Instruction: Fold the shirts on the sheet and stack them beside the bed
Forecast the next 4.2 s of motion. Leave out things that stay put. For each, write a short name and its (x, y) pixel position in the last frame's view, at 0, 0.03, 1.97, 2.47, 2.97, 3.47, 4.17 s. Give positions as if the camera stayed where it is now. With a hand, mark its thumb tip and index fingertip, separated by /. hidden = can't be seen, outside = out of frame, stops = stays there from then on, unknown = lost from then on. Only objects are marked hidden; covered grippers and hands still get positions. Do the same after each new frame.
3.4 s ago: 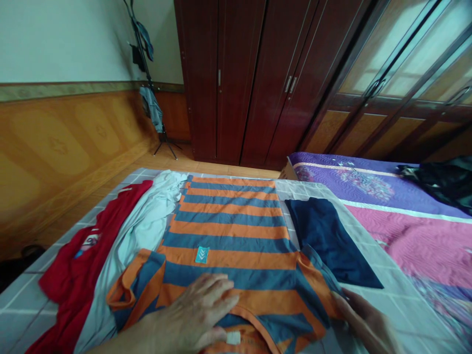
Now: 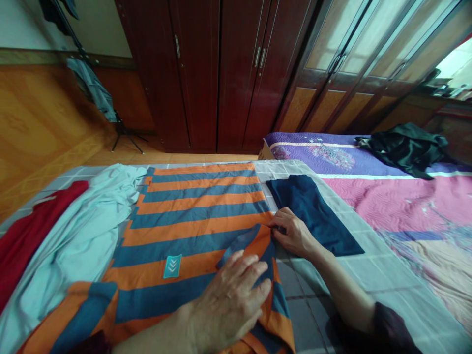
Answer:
orange and blue striped T-shirt: (201, 240) (200, 240) (186, 240) (190, 250) (190, 254) (201, 253) (202, 251)
left hand: (261, 302)/(271, 283) (264, 309)/(272, 290) (48, 343)/(41, 310) outside outside (113, 252)/(124, 244) (128, 252)/(127, 260)

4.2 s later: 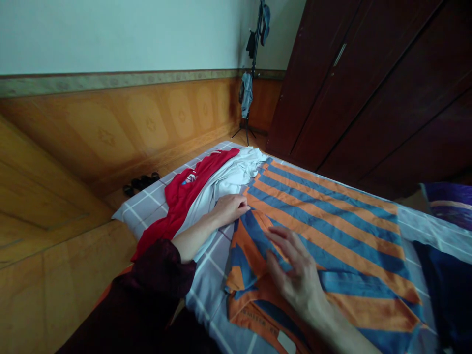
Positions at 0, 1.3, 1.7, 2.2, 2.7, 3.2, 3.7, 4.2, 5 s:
orange and blue striped T-shirt: (313, 248) (315, 251) (307, 245) (306, 241) (308, 244) (313, 234) (312, 241) (311, 248) (325, 263)
left hand: (250, 207)/(245, 211) (220, 280)/(220, 291) (218, 290)/(229, 293) (223, 295)/(237, 289) (235, 299)/(243, 305) (275, 195)/(281, 195) unknown
right hand: (269, 256)/(259, 237) (277, 248)/(268, 234) (256, 211)/(257, 213) (258, 211)/(255, 207) (238, 247)/(237, 222) (300, 230)/(301, 209) unknown

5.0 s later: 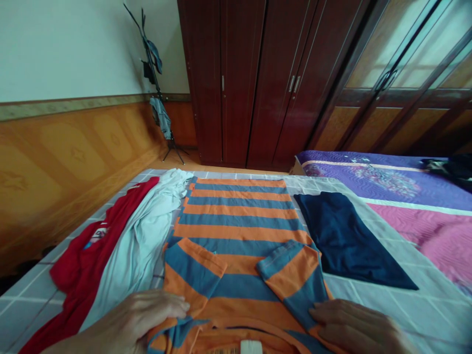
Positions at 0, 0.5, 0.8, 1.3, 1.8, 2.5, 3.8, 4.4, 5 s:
orange and blue striped T-shirt: (240, 246) (239, 250) (242, 221) (239, 218) (239, 215) (241, 210) (239, 216) stops
left hand: (158, 336)/(183, 316) (184, 282)/(191, 286) (211, 187)/(214, 188) (209, 186)/(210, 186) (234, 222)/(232, 205) (232, 221)/(225, 200) (237, 215)/(232, 200) (228, 210)/(224, 197) (238, 235)/(238, 215)

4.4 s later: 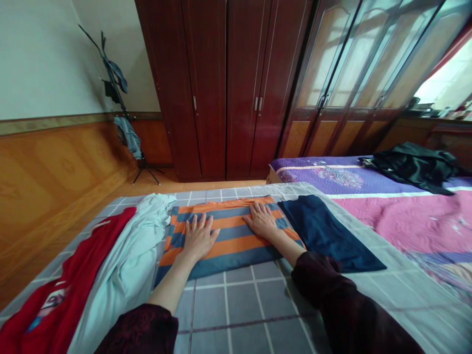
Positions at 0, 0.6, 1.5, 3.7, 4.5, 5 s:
orange and blue striped T-shirt: (227, 234) (229, 234) (228, 233) (211, 235) (193, 235) (196, 236)
left hand: (220, 230)/(213, 217) (234, 256)/(230, 234) (211, 242)/(205, 224) (167, 217)/(166, 213) unknown
right hand: (238, 221)/(242, 209) (254, 252)/(254, 230) (248, 220)/(250, 206) (247, 207)/(246, 208) (209, 261)/(203, 259) (229, 263)/(222, 264)

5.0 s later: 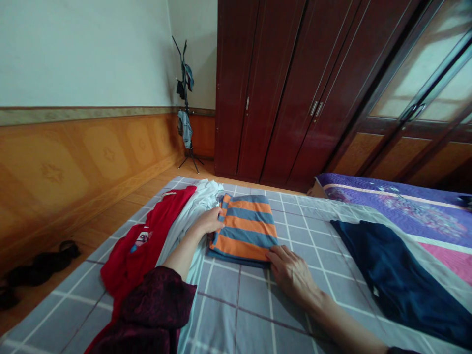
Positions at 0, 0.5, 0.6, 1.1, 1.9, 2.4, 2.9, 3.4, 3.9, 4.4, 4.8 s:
orange and blue striped T-shirt: (246, 227) (260, 233) (278, 253) (294, 273) (291, 272) (294, 275) (293, 272) (296, 274) (291, 274) (288, 271) (288, 277)
left hand: (223, 225)/(223, 216) (241, 242)/(243, 224) (247, 256)/(250, 233) (244, 223)/(243, 223) (237, 222)/(238, 222) (316, 263)/(312, 244) (314, 256)/(312, 239) (319, 254)/(317, 236) (275, 239)/(272, 222) (292, 331)/(285, 277) outside/(272, 290)
right hand: (276, 264)/(268, 262) (305, 259)/(296, 264) (332, 277)/(318, 279) (283, 349)/(281, 341) (275, 349)/(286, 348) (273, 340)/(264, 317) outside/(281, 287) outside/(278, 291) (297, 322)/(281, 271) (294, 282)/(292, 252) (280, 245)/(279, 228)

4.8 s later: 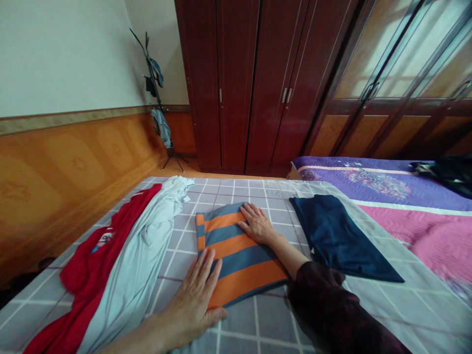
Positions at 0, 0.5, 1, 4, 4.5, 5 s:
orange and blue striped T-shirt: (236, 249) (235, 252) (233, 255) (295, 200) stops
red T-shirt with print: (105, 246) (105, 246) (105, 246) (91, 261) (84, 217) (244, 195)
left hand: (224, 313)/(223, 262) (210, 220)/(210, 208) (222, 220)/(221, 215) (121, 223)/(116, 222) (91, 154)/(96, 158) (226, 222)/(227, 221)
right hand: (237, 225)/(240, 210) (269, 257)/(275, 260) (276, 264)/(268, 259) unknown

